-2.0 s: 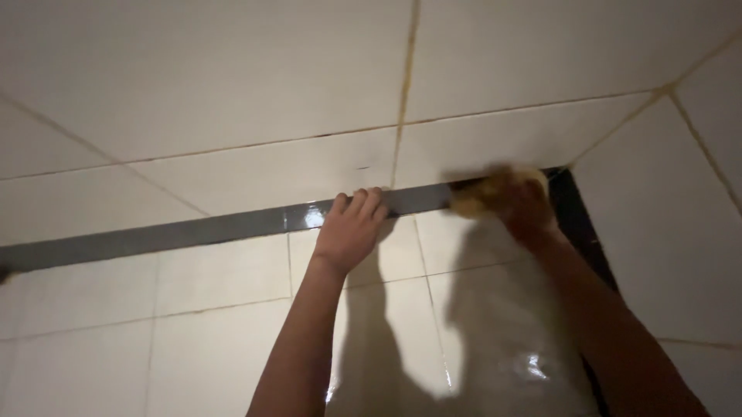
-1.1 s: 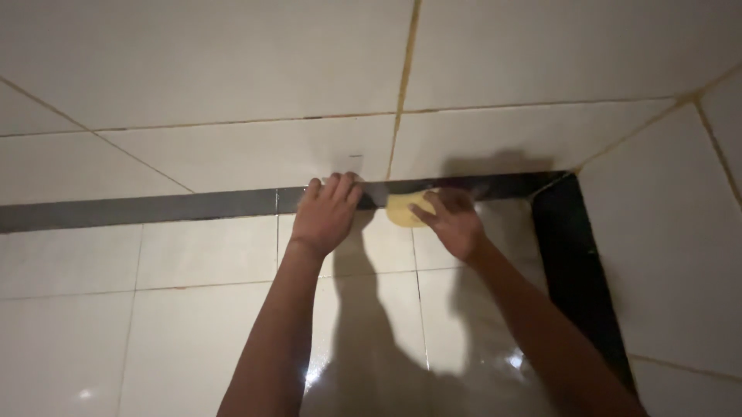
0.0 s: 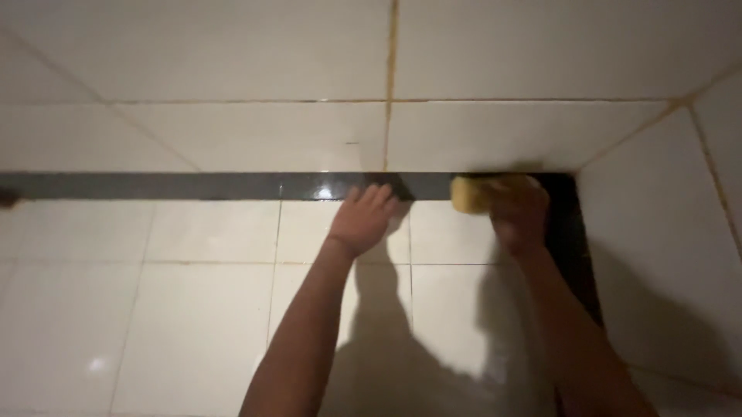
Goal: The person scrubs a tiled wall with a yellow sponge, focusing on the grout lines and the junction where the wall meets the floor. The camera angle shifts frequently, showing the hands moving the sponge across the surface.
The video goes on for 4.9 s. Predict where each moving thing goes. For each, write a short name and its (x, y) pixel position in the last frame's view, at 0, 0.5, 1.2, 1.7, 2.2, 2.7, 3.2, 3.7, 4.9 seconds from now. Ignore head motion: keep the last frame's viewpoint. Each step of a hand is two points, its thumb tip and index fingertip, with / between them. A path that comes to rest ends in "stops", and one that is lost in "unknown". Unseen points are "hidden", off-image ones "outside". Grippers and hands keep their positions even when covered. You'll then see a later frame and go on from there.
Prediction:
yellow sponge: (489, 192) (433, 201) (372, 202) (353, 203) (447, 198) (476, 171) (519, 165) (522, 182) (483, 77)
left hand: (382, 219)/(392, 196) (351, 222)/(357, 195) (311, 212)/(315, 193) (308, 212)/(308, 198) (320, 210)/(320, 195) (373, 195)/(376, 182) (410, 186)/(410, 178) (407, 198)/(411, 189) (391, 181)/(397, 169)
right hand: (489, 200)/(478, 187) (434, 209)/(425, 198) (389, 207)/(367, 199) (370, 210)/(346, 195) (446, 208)/(436, 197) (484, 181)/(465, 168) (526, 177)/(515, 153) (527, 181)/(530, 173) (494, 112)/(495, 69)

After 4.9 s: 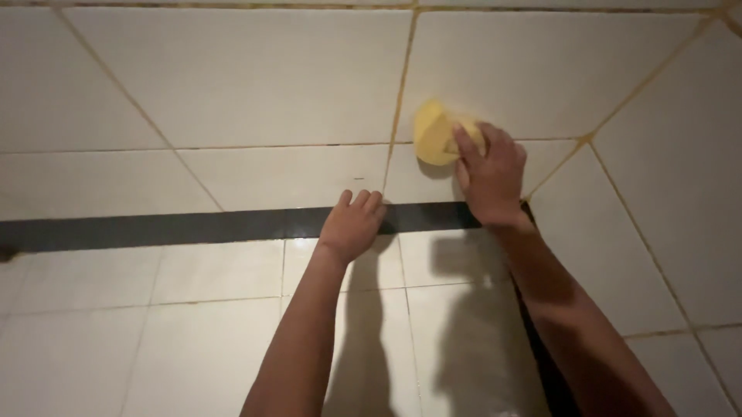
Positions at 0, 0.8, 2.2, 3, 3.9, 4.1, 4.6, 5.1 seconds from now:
yellow sponge: (448, 134) (395, 219) (423, 191) (432, 218) (462, 190) (466, 174) (491, 128) (472, 135)
left hand: (371, 223)/(376, 213) (382, 241)/(392, 192) (410, 220)/(416, 164) (417, 232)/(415, 203) (456, 203)/(490, 182) (454, 191)/(482, 173) (487, 149)/(520, 121) (456, 160)/(492, 138)
right hand: (459, 164)/(457, 129) (413, 234)/(394, 204) (438, 209)/(439, 174) (440, 234)/(446, 205) (493, 212)/(484, 192) (497, 208)/(490, 175) (480, 203)/(472, 186) (484, 224)/(477, 213)

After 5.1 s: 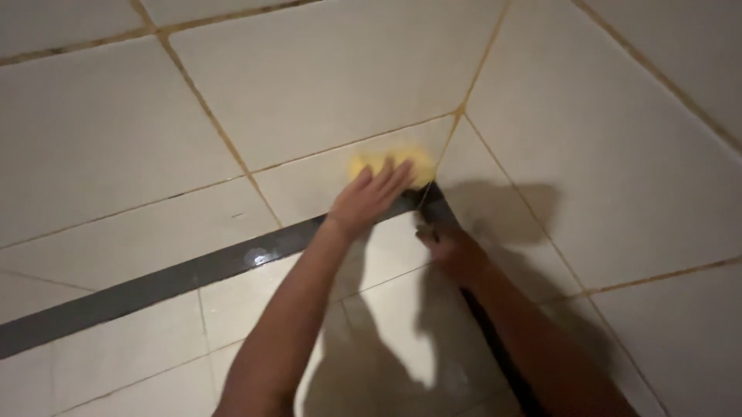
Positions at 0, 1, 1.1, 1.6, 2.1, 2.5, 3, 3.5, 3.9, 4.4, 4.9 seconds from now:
yellow sponge: (392, 168) (393, 201) (410, 167) (376, 204) (388, 189) (363, 186) (331, 184) (312, 185) (291, 193) (286, 234) (275, 258)
left hand: (383, 195)/(411, 168) (391, 221)/(408, 201) (409, 196)/(426, 169) (388, 226)/(393, 203) (396, 211)/(400, 186) (358, 208)/(377, 181) (328, 210)/(341, 188) (306, 213)/(318, 189) (282, 237)/(301, 200) (244, 268)/(255, 240) (184, 282)/(190, 245)
right hand: (427, 246)/(419, 236) (430, 253)/(417, 239) (430, 258)/(416, 242) (418, 272)/(402, 249) (423, 268)/(401, 244) (414, 254)/(398, 239) (351, 213)/(344, 184) (332, 198)/(322, 184) (312, 213)/(296, 194) (311, 232)/(288, 223) (282, 254)/(278, 248)

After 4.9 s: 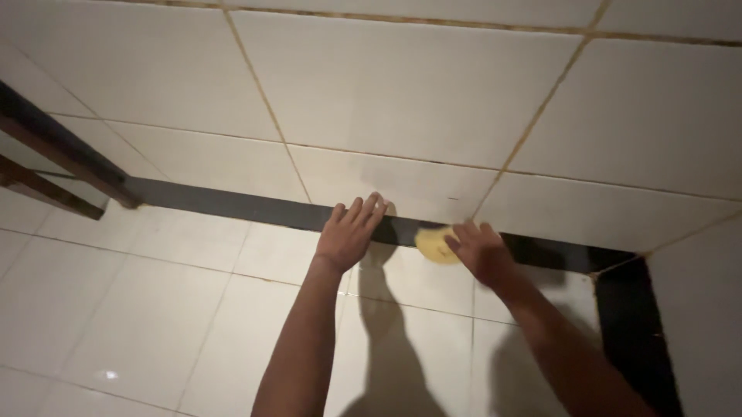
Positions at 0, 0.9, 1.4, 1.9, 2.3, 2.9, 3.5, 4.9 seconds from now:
yellow sponge: (445, 244) (444, 241) (519, 270) (557, 285) (616, 213) (602, 193) (605, 223) (542, 263)
left hand: (363, 230)/(383, 199) (412, 255)/(429, 216) (496, 276)/(529, 250) (533, 295)/(578, 261) (567, 211)/(635, 210) (552, 199)/(607, 193) (565, 239)/(612, 224) (528, 271)/(550, 257)
right hand: (453, 244)/(451, 237) (462, 248)/(448, 235) (536, 277)/(533, 258) (576, 309)/(584, 273) (596, 329)/(604, 285) (594, 324)/(597, 277) (595, 317)/(585, 277) (594, 337)/(588, 298)

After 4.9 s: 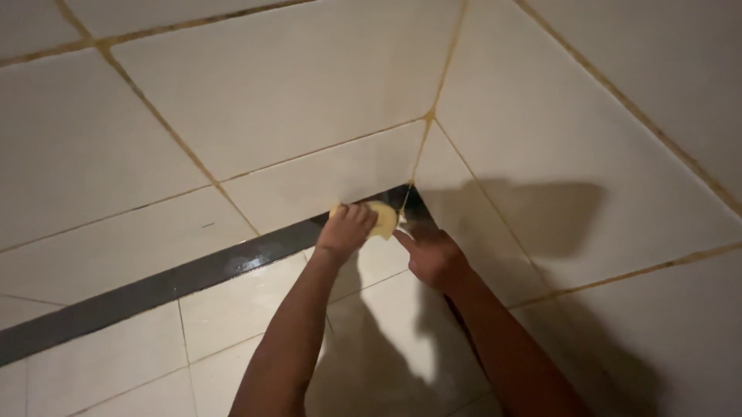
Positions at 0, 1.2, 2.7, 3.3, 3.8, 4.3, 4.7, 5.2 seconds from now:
yellow sponge: (366, 219) (288, 252) (382, 152) (375, 156) (355, 206) (338, 202) (348, 159) (339, 164)
left hand: (360, 231)/(369, 211) (276, 269)/(281, 237) (358, 179)/(381, 148) (376, 182)/(397, 148) (357, 226)/(363, 197) (321, 220)/(329, 187) (334, 182)/(331, 164) (322, 191)/(327, 154)
right hand: (415, 255)/(396, 229) (357, 256)/(340, 227) (417, 256)/(401, 222) (416, 254)/(398, 230) (392, 229)/(386, 190) (356, 221)/(363, 180) (369, 167)/(358, 141) (361, 183)/(346, 148)

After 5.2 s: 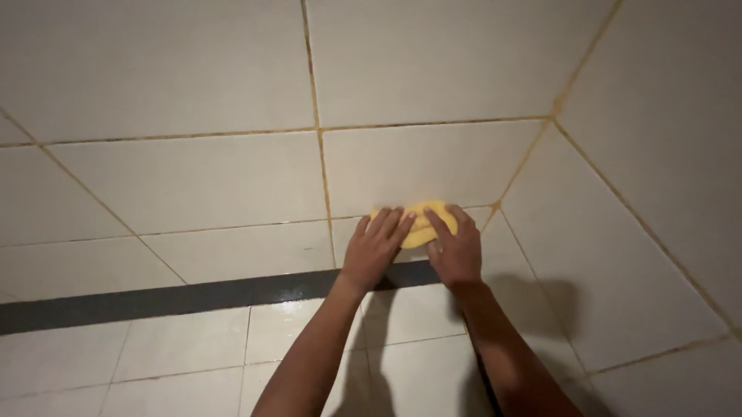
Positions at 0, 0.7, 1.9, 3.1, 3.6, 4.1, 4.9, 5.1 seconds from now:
yellow sponge: (417, 224) (421, 236) (405, 220) (347, 188) (372, 175) (440, 158) (475, 185) (461, 190)
left hand: (397, 243)/(410, 212) (409, 242)/(425, 225) (390, 234)/(404, 217) (327, 203)/(337, 180) (353, 191)/(357, 167) (420, 176)/(432, 146) (450, 200)/(465, 181) (443, 211)/(458, 191)
right hand: (433, 244)/(427, 211) (444, 248)/(444, 221) (422, 240)/(417, 216) (373, 206)/(358, 183) (394, 190)/(383, 165) (461, 181)/(461, 150) (469, 212)/(488, 178) (471, 216)/(484, 185)

